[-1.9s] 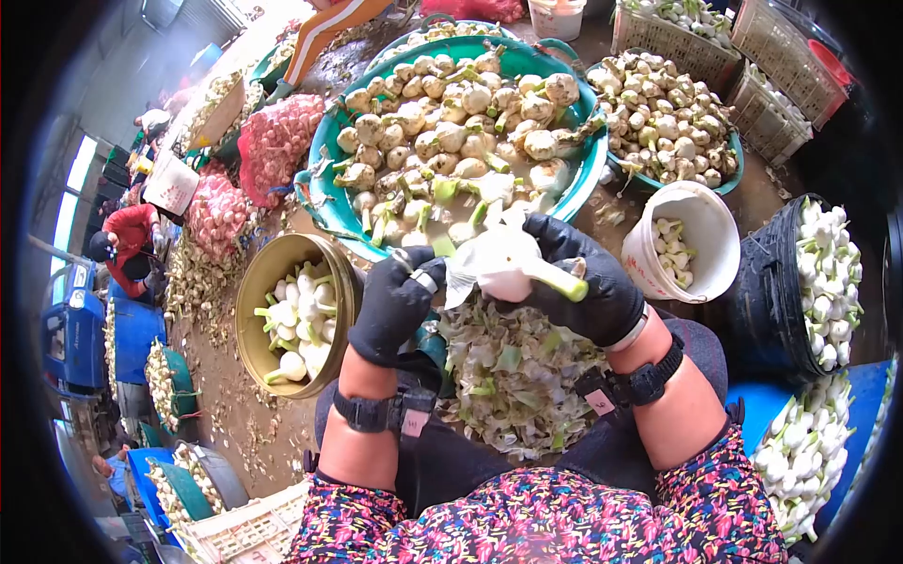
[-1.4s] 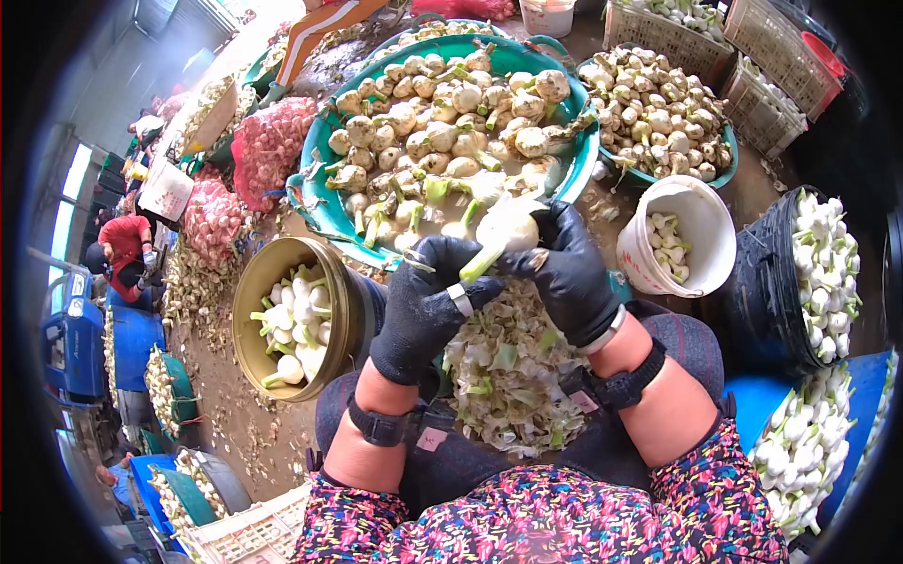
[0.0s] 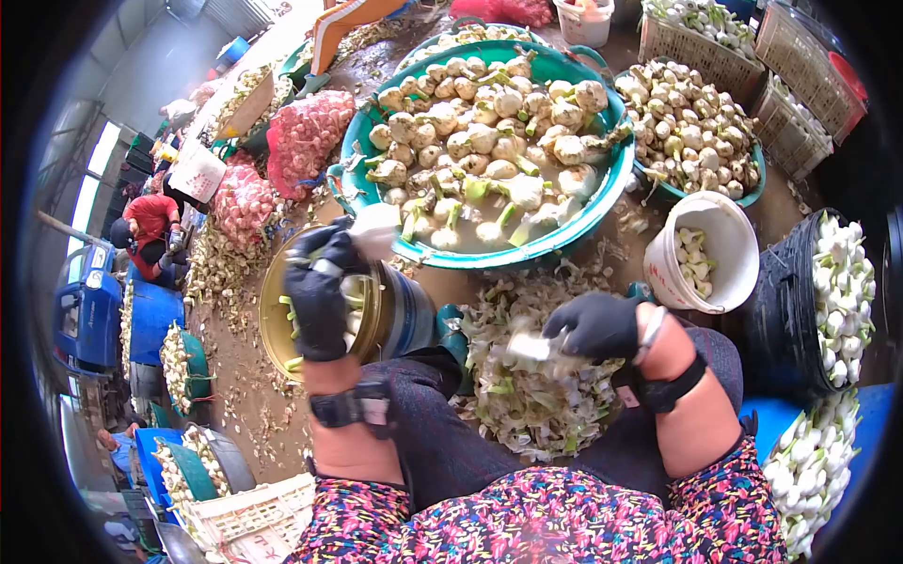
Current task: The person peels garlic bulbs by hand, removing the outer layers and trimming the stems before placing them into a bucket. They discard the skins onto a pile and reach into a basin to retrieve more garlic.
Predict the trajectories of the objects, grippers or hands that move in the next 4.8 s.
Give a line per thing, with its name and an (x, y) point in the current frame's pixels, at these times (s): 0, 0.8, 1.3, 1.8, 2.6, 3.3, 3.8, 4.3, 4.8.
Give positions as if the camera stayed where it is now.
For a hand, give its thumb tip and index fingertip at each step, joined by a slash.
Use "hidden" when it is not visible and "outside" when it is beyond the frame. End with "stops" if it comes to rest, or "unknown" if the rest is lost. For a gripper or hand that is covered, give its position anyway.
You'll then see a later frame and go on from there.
garlic bulb with green stem: hidden (505, 215) (516, 254) (514, 268) (475, 248) (518, 293) (507, 280) (476, 255) (497, 276)
small thin knife: (298, 259) (374, 255) (433, 252) (439, 251) (448, 264) (456, 275) (430, 259) (396, 251) (424, 252)
left hand: (342, 242)/(345, 230) (500, 218)/(505, 216) (486, 256)/(502, 254) (484, 267)/(493, 254) (450, 256)/(464, 252) (502, 285)/(507, 271) (482, 266)/(490, 246) (446, 252)/(455, 232) (478, 263)/(484, 243)
right hand: (570, 332)/(555, 325) (541, 267)/(539, 226) (514, 268)/(510, 225) (528, 246)/(507, 243) (532, 296)/(528, 287) (533, 301)/(536, 290) (533, 271)/(530, 255) (538, 295)/(535, 282) (524, 273)/(525, 268)

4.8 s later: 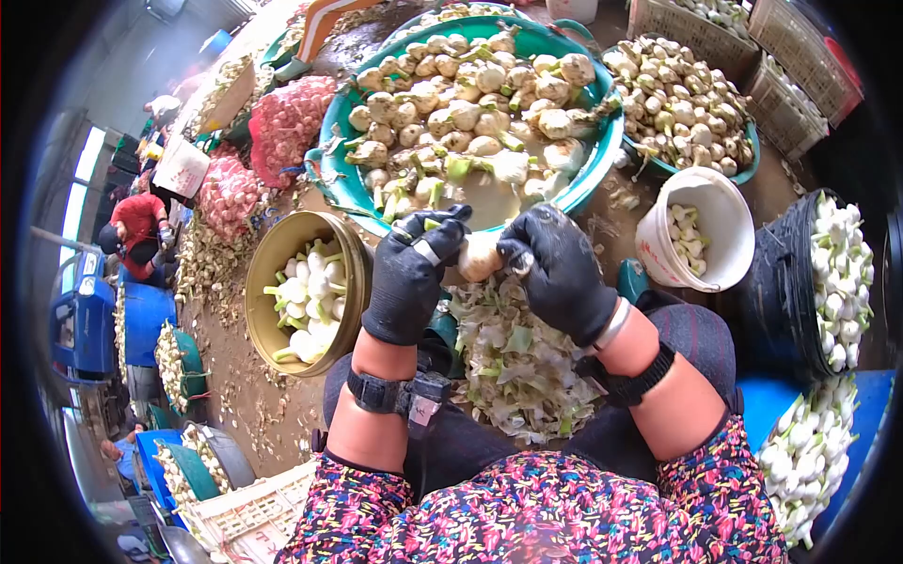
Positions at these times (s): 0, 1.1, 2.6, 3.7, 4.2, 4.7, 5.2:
garlic bulb with green stem: hidden (440, 208) (500, 252) hidden hidden hidden hidden
garlic bulb with short stem: hidden hidden hidden hidden (443, 181) (493, 234) (503, 229)
left hand: (458, 242)/(463, 221) (444, 195)/(429, 197) (473, 249)/(485, 225) (334, 208)/(334, 202) (429, 191)/(426, 177) (464, 234)/(473, 218) (480, 244)/(487, 219)
right hand: (507, 251)/(508, 246) (529, 250)/(531, 230) (523, 224)/(482, 225) (515, 261)/(515, 256) (528, 242)/(525, 223) (488, 273)/(489, 206) (508, 246)/(502, 195)

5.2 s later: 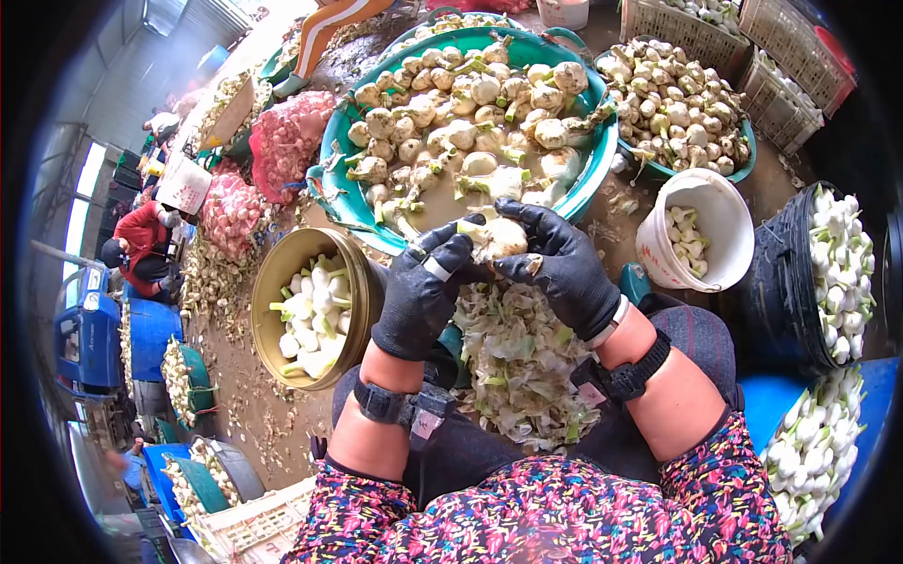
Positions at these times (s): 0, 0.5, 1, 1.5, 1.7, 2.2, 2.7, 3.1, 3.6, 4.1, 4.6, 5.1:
garlic bulb with short stem: (501, 243) (496, 303) (491, 270) (498, 255) (463, 229) hidden hidden hidden hidden hidden hidden hidden
large garlic bulb with thick stem: (506, 183) (506, 183) (506, 183) (506, 183) (506, 183) (506, 183) (506, 183) (497, 202) (475, 242) (437, 317) (457, 301) (476, 255)
small thin knife: (416, 251) (434, 257) (407, 256) (415, 255) hidden hidden hidden hidden hidden hidden hidden hidden
left hand: (479, 258)/(485, 232) (466, 268)/(474, 233) (459, 267)/(470, 254) (459, 254)/(469, 237) (445, 249)/(451, 229) (310, 248)/(310, 249) (473, 195)/(482, 180) (478, 233)/(477, 191) (459, 232)/(461, 224) (425, 286)/(425, 283) (426, 292)/(431, 287) (439, 252)/(449, 241)
right hand: (506, 258)/(499, 209) (499, 256)/(476, 275) (536, 228)/(516, 228) (511, 261)/(504, 234) (544, 242)/(534, 234) (531, 315)/(514, 299) (537, 258)/(530, 237) (515, 231)/(510, 222) (475, 245)/(462, 196) (443, 310)/(425, 277) (470, 292)/(444, 269) (487, 268)/(484, 205)

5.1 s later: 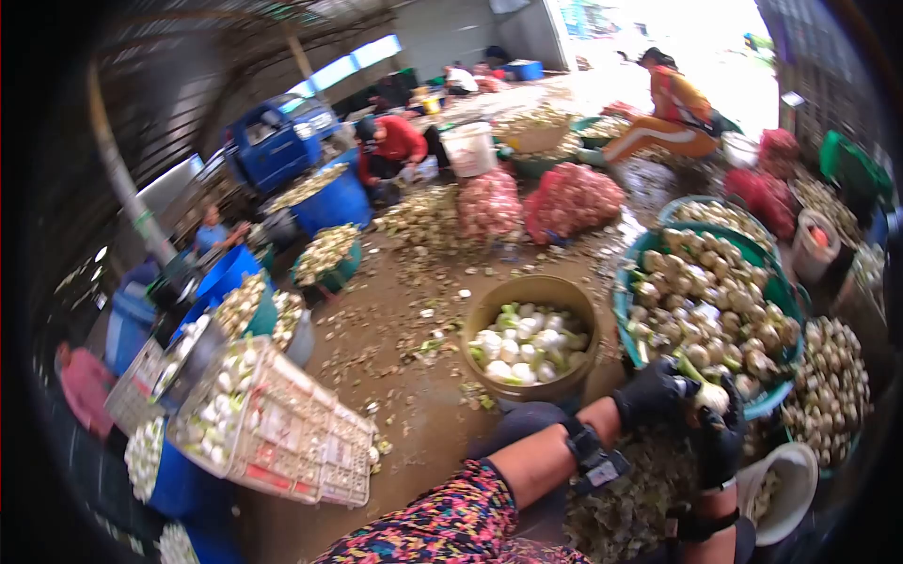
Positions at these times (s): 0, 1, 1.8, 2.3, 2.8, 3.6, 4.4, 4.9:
large garlic bulb with thick stem: (711, 399) (733, 401) (710, 429) (724, 412) (716, 427) (713, 415) (708, 415) (694, 360)
left hand: (694, 384)/(698, 383) (701, 396)/(707, 393) (692, 408)/(704, 401) (698, 410)/(707, 398) (687, 403)/(698, 397) (694, 409)/(703, 395) (690, 410)/(699, 397) (659, 342)/(670, 339)
right hand: (710, 409)/(721, 378) (726, 398)/(738, 380) (709, 422)/(692, 416) (734, 405)/(711, 397) (735, 423)/(698, 410) (708, 414)/(717, 393) (697, 432)/(706, 415) (744, 425)/(746, 431)

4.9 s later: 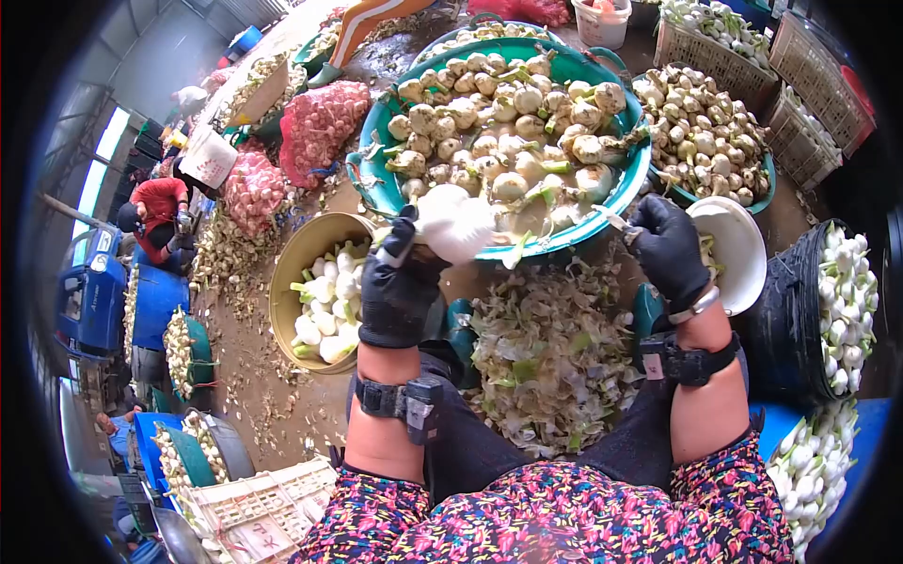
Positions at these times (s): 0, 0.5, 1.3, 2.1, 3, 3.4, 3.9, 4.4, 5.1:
large garlic bulb with thick stem: (454, 223) (515, 238) hidden hidden hidden hidden hidden hidden hidden
garlic bulb with long stem: hidden hidden hidden (553, 244) (555, 246) (552, 302) (559, 267) (529, 237) (524, 245)
left hand: (408, 227)/(429, 207) (462, 243)/(473, 229) (439, 222)/(447, 207) (531, 234)/(540, 214) (534, 253)/(541, 233) (530, 257)/(542, 242) (532, 265)/(534, 225) (493, 235)/(505, 215) (500, 229)/(500, 212)
right hand: (616, 237)/(625, 241) (590, 231)/(575, 202) (575, 267)/(568, 257) (540, 265)/(551, 206) (561, 246)/(548, 219) (557, 253)/(535, 285) (575, 241)/(560, 244) (551, 286)/(550, 261) (550, 335)/(548, 326)

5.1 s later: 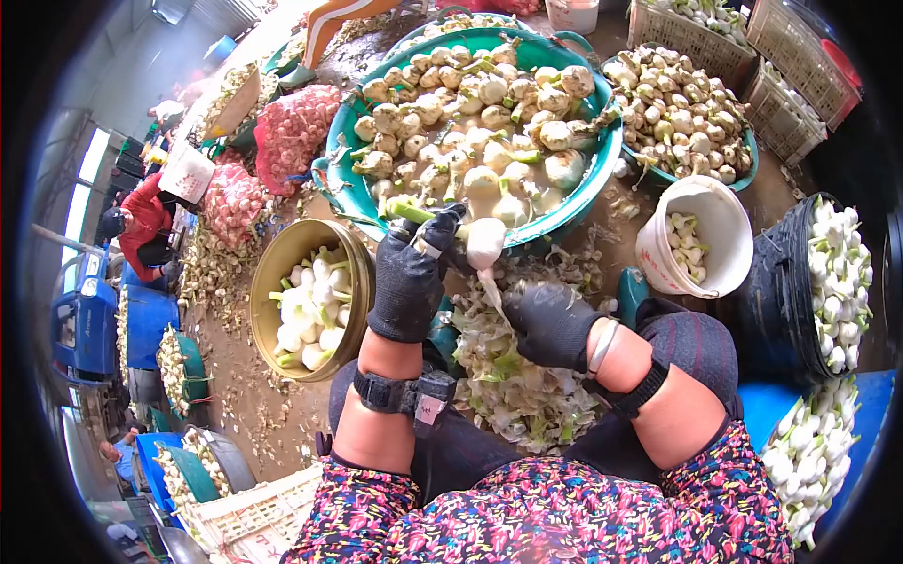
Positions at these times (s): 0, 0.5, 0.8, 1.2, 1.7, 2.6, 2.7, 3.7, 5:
garlic bulb with green stem: hidden hidden hidden (509, 192) (514, 242) (515, 243) (512, 243) (517, 240) (514, 268)
left hand: (457, 226)/(457, 208) (340, 254)/(350, 236) (497, 202)/(492, 188) (515, 190)/(516, 192) (483, 237)/(489, 231) (479, 255)/(490, 240) (475, 254)/(488, 240) (488, 249)/(494, 235) (482, 271)/(492, 253)
right hand: (523, 331)/(520, 321) (531, 308)/(527, 291) (557, 243)/(559, 235) (559, 238)/(563, 212) (505, 266)/(508, 215) (516, 249)/(512, 204) (514, 249)/(509, 208) (516, 264)/(521, 212) (532, 232)/(503, 245)

